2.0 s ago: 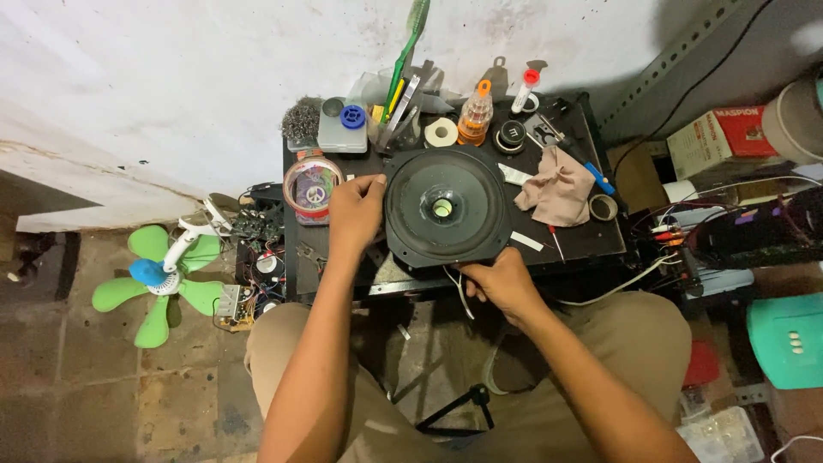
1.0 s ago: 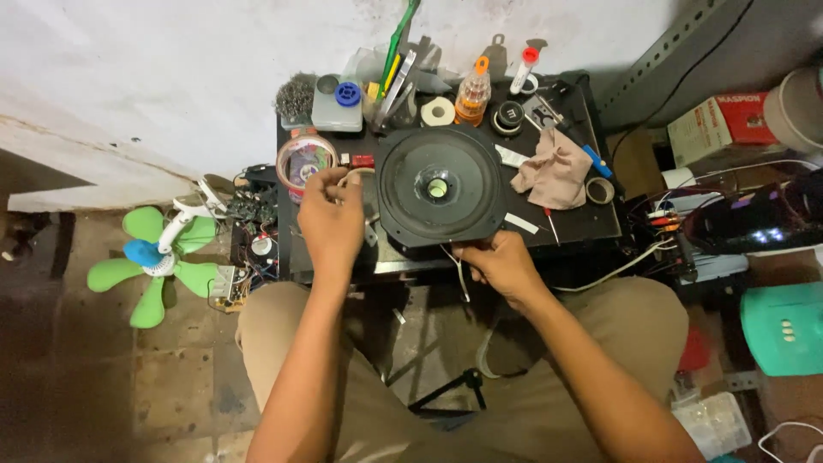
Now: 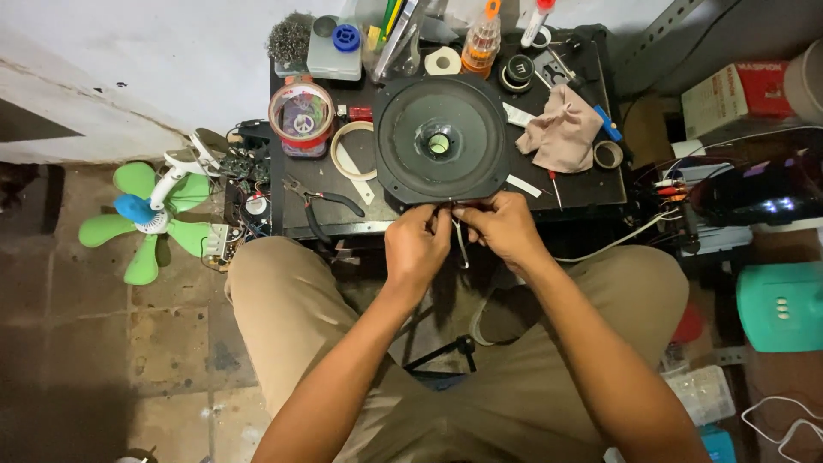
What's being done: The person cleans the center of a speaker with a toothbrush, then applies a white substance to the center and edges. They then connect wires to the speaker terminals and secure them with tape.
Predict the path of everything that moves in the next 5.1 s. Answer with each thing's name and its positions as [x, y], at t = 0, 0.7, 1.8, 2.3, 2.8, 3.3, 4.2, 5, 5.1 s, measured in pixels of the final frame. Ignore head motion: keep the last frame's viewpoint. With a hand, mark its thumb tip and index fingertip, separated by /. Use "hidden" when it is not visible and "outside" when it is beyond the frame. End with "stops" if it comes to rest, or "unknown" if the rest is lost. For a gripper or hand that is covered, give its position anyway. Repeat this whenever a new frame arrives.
short white speaker wire: [460, 240] [464, 242] [453, 227] [456, 236] [450, 221] [453, 228] [459, 240] stops
left hand: [440, 212]/[437, 233] [444, 210]/[439, 233] [431, 213]/[427, 225] [434, 208]/[436, 213] [433, 207]/[437, 215] [432, 207]/[437, 216] [434, 209]/[439, 219] [450, 215]/[455, 224] [449, 215]/[453, 224]

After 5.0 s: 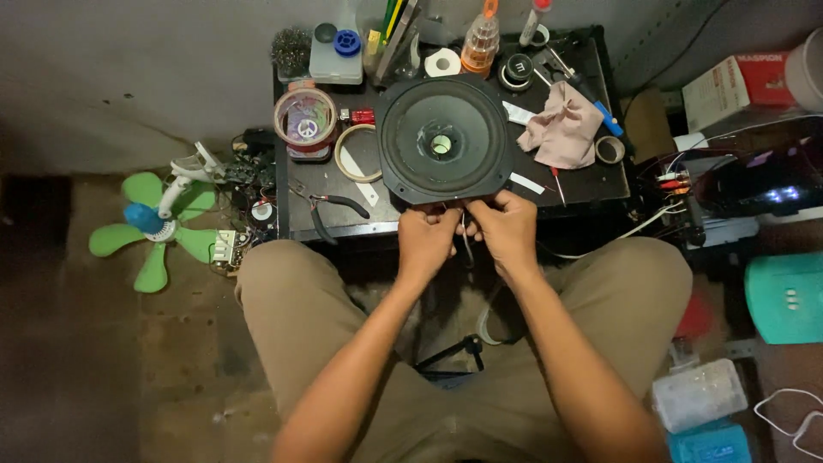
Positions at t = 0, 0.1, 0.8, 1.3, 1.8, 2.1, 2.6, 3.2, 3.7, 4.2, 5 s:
left hand: [455, 214]/[460, 223] [454, 215]/[459, 223] [449, 213]/[455, 233] [449, 212]/[455, 229] [438, 206]/[442, 211] [438, 205]/[442, 207] [437, 207]/[440, 208] [441, 212]/[440, 209] [440, 212]/[440, 209] [441, 212]/[438, 208] [428, 214]/[428, 205]

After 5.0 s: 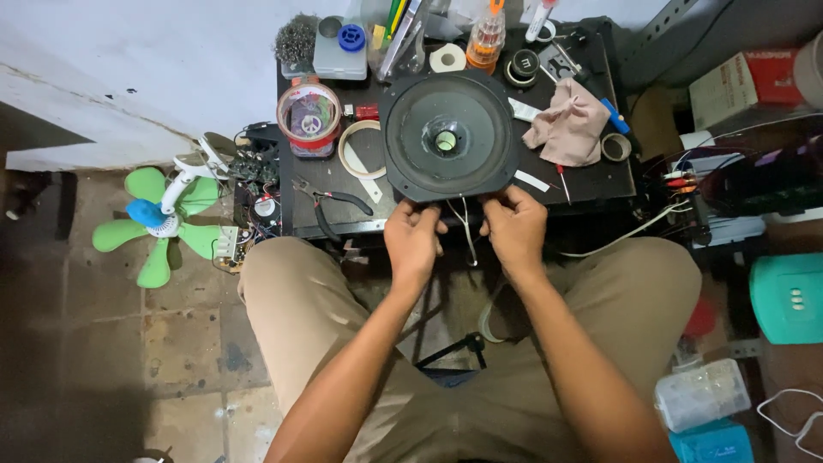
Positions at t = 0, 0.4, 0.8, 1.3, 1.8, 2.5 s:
left hand: [432, 211]/[432, 203] [378, 193]/[383, 182] [373, 181]/[379, 169] [379, 181]/[390, 176] [385, 172]/[399, 190] [395, 167]/[404, 176]
right hand: [489, 200]/[484, 195] [517, 185]/[511, 175] [524, 176]/[514, 172] [520, 177]/[508, 184] [517, 167]/[505, 181] [518, 154]/[508, 166]

